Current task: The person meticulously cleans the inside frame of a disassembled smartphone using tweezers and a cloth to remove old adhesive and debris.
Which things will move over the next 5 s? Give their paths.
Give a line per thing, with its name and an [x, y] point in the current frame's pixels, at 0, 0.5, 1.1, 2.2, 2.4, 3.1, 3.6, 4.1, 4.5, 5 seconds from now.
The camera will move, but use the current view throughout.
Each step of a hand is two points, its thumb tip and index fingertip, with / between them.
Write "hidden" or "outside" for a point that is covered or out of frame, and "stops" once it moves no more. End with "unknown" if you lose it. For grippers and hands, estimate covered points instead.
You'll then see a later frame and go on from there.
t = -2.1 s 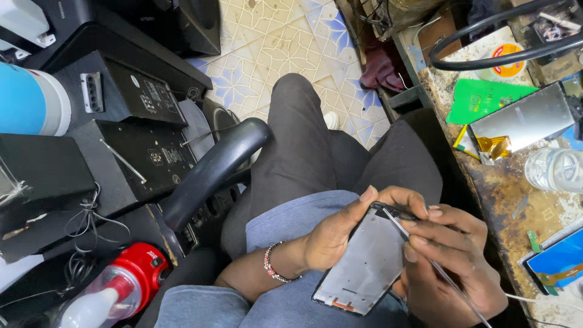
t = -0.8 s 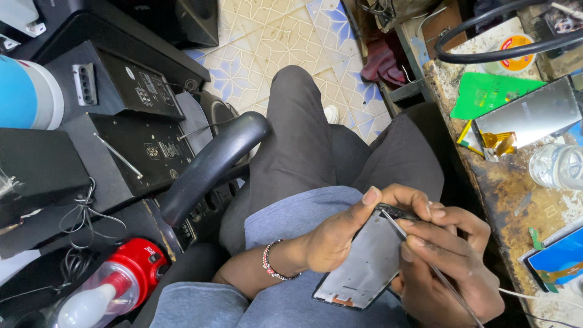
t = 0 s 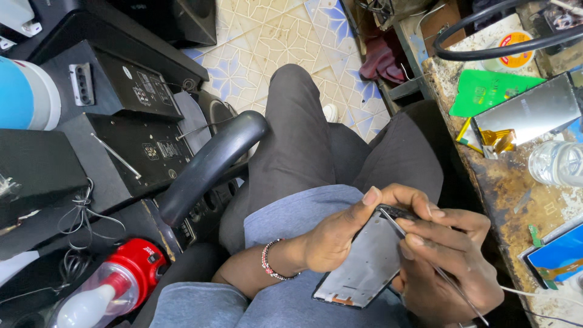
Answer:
right hand: [399, 251]/[409, 245] [406, 251]/[417, 253] [401, 263]/[416, 254] [402, 258]/[412, 252] [410, 250]/[414, 256] [410, 255]/[416, 258] [403, 263]/[415, 258] [412, 257]/[421, 252] [394, 264]/[407, 249] [402, 248]/[408, 249]

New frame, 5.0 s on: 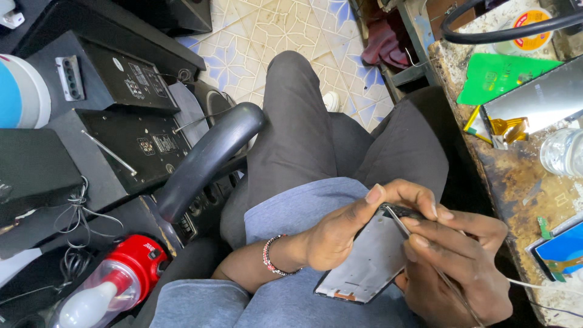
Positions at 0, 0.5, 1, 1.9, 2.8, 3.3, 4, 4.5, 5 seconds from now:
disassembled smartphone frame: [368, 254] [368, 256] [369, 255] [372, 257] [371, 258] [382, 249] [400, 230] [414, 221] [387, 236]
metal tweezers: [435, 267] [435, 267] [437, 270] [441, 272] [441, 272] [445, 244] [460, 237] [453, 230] [457, 233]
left hand: [377, 193]/[431, 221] [376, 194]/[429, 222] [379, 197]/[432, 223] [379, 197]/[433, 228] [382, 197]/[432, 225] [384, 204]/[429, 205] [403, 218]/[432, 202] [407, 223]/[438, 205] [398, 215]/[434, 201]
right hand: [406, 247]/[412, 248] [406, 257]/[416, 250] [398, 272]/[416, 253] [401, 281]/[416, 250] [401, 277]/[417, 250] [404, 213]/[408, 217] [407, 225]/[422, 220] [413, 235]/[425, 227] [403, 224]/[418, 220]

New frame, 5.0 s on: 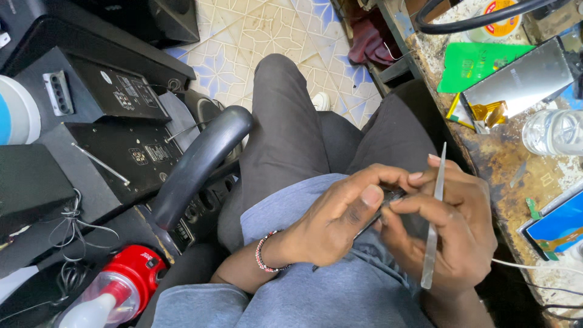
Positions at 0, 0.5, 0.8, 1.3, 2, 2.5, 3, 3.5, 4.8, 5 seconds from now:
disassembled smartphone frame: [368, 223] [384, 200] [374, 210] [358, 225] [355, 225] [360, 218] [380, 196] [382, 199] [355, 232] [356, 229]
metal tweezers: [435, 216] [416, 207] [422, 209] [463, 228] [444, 233] [434, 219] [421, 211] [425, 209] [409, 205] [410, 204]
left hand: [373, 201]/[413, 187] [377, 201]/[410, 181] [381, 201]/[398, 222] [360, 175]/[409, 203] [357, 173]/[408, 198] [356, 180]/[409, 186] [371, 199]/[408, 186] [372, 198]/[414, 194] [363, 182]/[412, 205] [361, 182]/[413, 183]
right hand: [384, 211]/[398, 206] [383, 212]/[396, 204] [390, 216]/[401, 210] [428, 240]/[437, 230] [385, 235]/[407, 230] [386, 210]/[403, 203] [383, 204]/[393, 199] [394, 217]/[410, 212] [383, 192]/[380, 182] [389, 196]/[382, 182]

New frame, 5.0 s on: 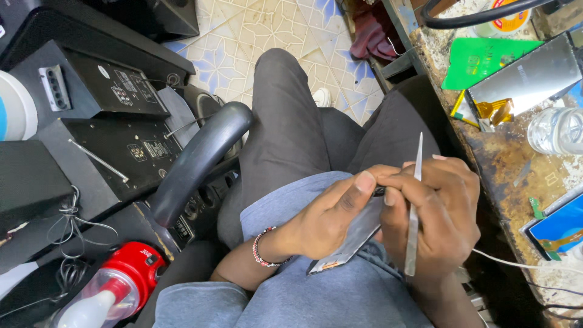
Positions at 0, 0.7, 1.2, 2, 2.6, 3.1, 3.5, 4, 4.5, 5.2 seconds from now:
metal tweezers: [414, 205] [404, 188] [421, 196] [443, 205] [418, 196] [434, 203] [429, 198] [426, 210] [482, 219] [429, 261]
left hand: [365, 183]/[417, 183] [368, 173]/[402, 169] [374, 177]/[420, 186] [370, 174]/[394, 252] [375, 179]/[389, 242] [375, 180]/[396, 256] [381, 181]/[393, 245] [378, 180]/[396, 234] [374, 171]/[427, 204] [365, 166]/[423, 200]
right hand: [393, 197]/[386, 182] [378, 189]/[391, 179] [395, 201]/[405, 185] [397, 194]/[400, 177] [403, 189]/[397, 190] [387, 199]/[393, 183] [411, 192]/[400, 197] [395, 193]/[393, 185] [474, 195]/[446, 204] [408, 256]/[395, 218]

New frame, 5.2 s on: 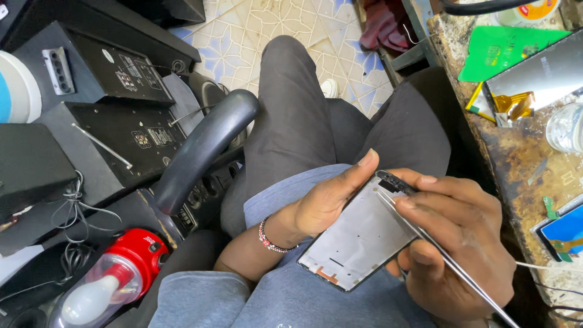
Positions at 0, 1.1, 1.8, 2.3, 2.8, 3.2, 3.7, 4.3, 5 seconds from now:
disassembled smartphone frame: [363, 231] [363, 233] [366, 231] [364, 231] [366, 226] [366, 226] [366, 225] [367, 226] [368, 220]
metal tweezers: [444, 259] [444, 251] [455, 248] [450, 253] [456, 241] [453, 240] [454, 243] [447, 241] [440, 237]
left hand: [376, 158]/[437, 195] [379, 163]/[430, 202] [378, 163]/[437, 196] [380, 161]/[438, 195] [377, 158]/[439, 184] [378, 157]/[438, 186] [383, 158]/[441, 188] [377, 156]/[435, 185] [379, 149]/[431, 174]
right hand: [422, 252]/[408, 213] [432, 247]/[401, 222] [438, 245]/[407, 221] [421, 248]/[390, 230] [439, 235]/[411, 210] [438, 236]/[407, 212] [436, 241]/[404, 219] [424, 236]/[393, 217] [421, 232]/[395, 208]

